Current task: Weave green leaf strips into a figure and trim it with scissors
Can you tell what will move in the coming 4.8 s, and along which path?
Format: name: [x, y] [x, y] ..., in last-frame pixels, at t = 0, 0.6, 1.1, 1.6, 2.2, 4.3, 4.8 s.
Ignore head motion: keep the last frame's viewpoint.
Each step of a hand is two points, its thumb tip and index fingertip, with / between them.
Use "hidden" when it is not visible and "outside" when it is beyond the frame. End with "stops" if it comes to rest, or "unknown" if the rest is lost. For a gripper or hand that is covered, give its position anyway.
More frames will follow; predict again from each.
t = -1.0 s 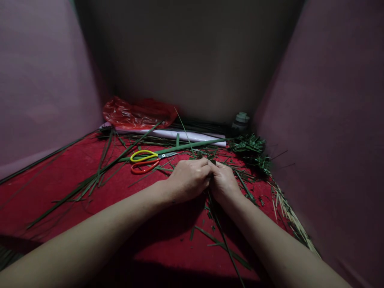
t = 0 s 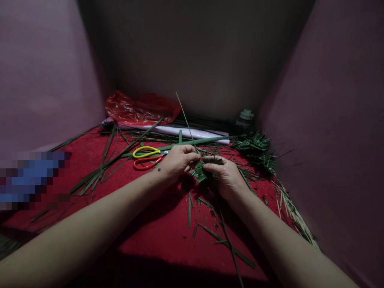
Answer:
woven green leaf figure: [201, 170] [202, 170] [206, 163] [207, 161] [210, 167] [217, 168] [214, 165]
left hand: [201, 157]/[198, 161] [200, 154]/[197, 156] [212, 168]/[207, 162] [217, 167]/[210, 165] [213, 153]/[207, 165] [222, 161]/[217, 171] [211, 151]/[213, 167]
right hand: [204, 166]/[206, 157] [204, 169]/[205, 159] [210, 157]/[209, 155] [217, 152]/[218, 164] [216, 152]/[219, 163] [216, 158]/[218, 162] [215, 152]/[220, 152]

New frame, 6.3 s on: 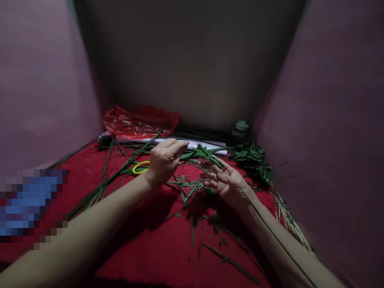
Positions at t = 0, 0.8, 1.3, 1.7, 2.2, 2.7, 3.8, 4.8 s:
woven green leaf figure: [204, 154] [214, 166] [210, 166] [209, 172] [206, 180] [208, 180] [215, 174] [218, 172]
scissors with yellow and orange handles: [143, 168] [143, 168] [143, 168] [143, 168] [143, 168] [143, 168] [159, 170] [165, 169]
left hand: [186, 150]/[191, 145] [187, 167]/[201, 159] [200, 165]/[202, 164] [197, 165]/[201, 164] [199, 168]/[204, 169] [199, 172]/[204, 169] [152, 171]/[151, 171] [164, 175]/[158, 176]
right hand: [218, 175]/[215, 157] [221, 169]/[225, 155] [221, 176]/[221, 160] [224, 163]/[214, 161] [209, 184]/[206, 175] [209, 181]/[208, 172] [219, 175]/[221, 166] [220, 169]/[221, 163]

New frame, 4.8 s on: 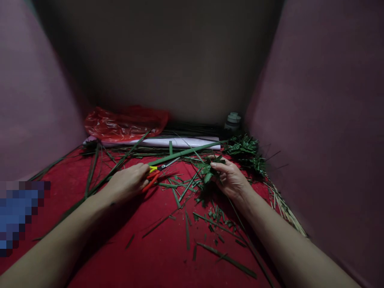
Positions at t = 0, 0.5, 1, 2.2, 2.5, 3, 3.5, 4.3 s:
woven green leaf figure: [210, 169] [209, 171] [217, 170] [215, 171] [209, 175] [202, 174] [204, 174] [208, 171]
scissors with yellow and orange handles: [155, 171] [161, 175] [160, 184] stops
left hand: [155, 177]/[149, 179] [162, 175]/[162, 176] [218, 178]/[220, 174] [212, 183]/[220, 178] [209, 165]/[204, 172] [204, 161]/[199, 164] [204, 160]/[200, 164] [213, 176]/[207, 170]
right hand: [212, 166]/[213, 159] [211, 166]/[215, 163] [215, 161]/[214, 162] [207, 169]/[209, 167] [208, 168]/[208, 165] [205, 171]/[205, 164] [206, 173]/[207, 166] [208, 168]/[211, 163]

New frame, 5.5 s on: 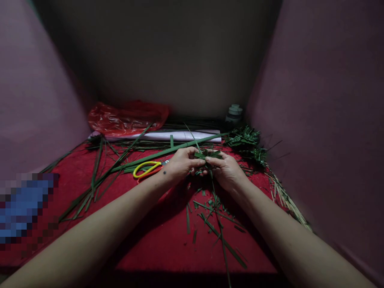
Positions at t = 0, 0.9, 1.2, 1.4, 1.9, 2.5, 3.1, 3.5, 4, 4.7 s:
woven green leaf figure: [203, 159] [205, 165] [205, 166] [206, 165] [205, 167] [204, 168] [204, 169] [207, 165] [215, 152] [218, 147]
scissors with yellow and orange handles: [154, 169] [157, 169] [156, 169] [149, 171] [160, 186] [165, 184] [162, 185] [158, 200] stops
left hand: [206, 163]/[204, 158] [166, 164]/[164, 163] [156, 173]/[149, 175] [146, 178]/[141, 178] [162, 189]/[152, 196] [164, 188]/[156, 194] [160, 189]/[152, 194] [160, 180]/[164, 181] [150, 150]/[155, 150] [102, 151]/[94, 156]
right hand: [205, 158]/[206, 151] [207, 165]/[204, 159] [206, 166]/[203, 159] [207, 164]/[204, 158] [207, 167]/[203, 159] [206, 169]/[200, 160] [206, 168]/[202, 160] [210, 162]/[208, 157] [216, 157]/[214, 147] [219, 151]/[226, 145]

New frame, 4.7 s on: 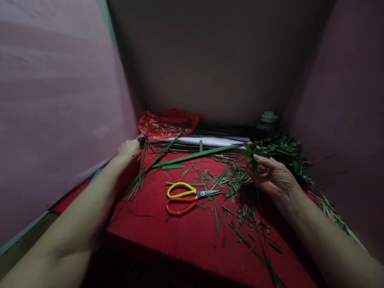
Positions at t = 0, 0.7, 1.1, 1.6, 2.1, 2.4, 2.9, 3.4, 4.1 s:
woven green leaf figure: [251, 154] [252, 160] [251, 162] [248, 159] [256, 153] stops
scissors with yellow and orange handles: [191, 197] [193, 197] [193, 198] [205, 176] [217, 182] stops
left hand: [148, 149]/[143, 152] [195, 203]/[194, 200] [194, 203]/[188, 199] [208, 187]/[200, 182] [220, 192]/[211, 189] stops
right hand: [253, 157]/[261, 153] [252, 162]/[253, 156] [248, 165]/[253, 154] [247, 164]/[251, 149] [251, 158]/[258, 142] [251, 159]/[258, 142] [250, 159]/[258, 144] [250, 159]/[257, 145] [249, 160]/[257, 147]

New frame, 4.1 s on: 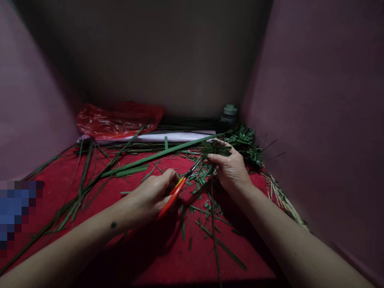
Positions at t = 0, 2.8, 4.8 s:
left hand: [184, 193]/[175, 193] [175, 193]/[170, 187] unknown
right hand: [210, 155]/[217, 142] [212, 156]/[218, 149] [209, 158]/[213, 149]

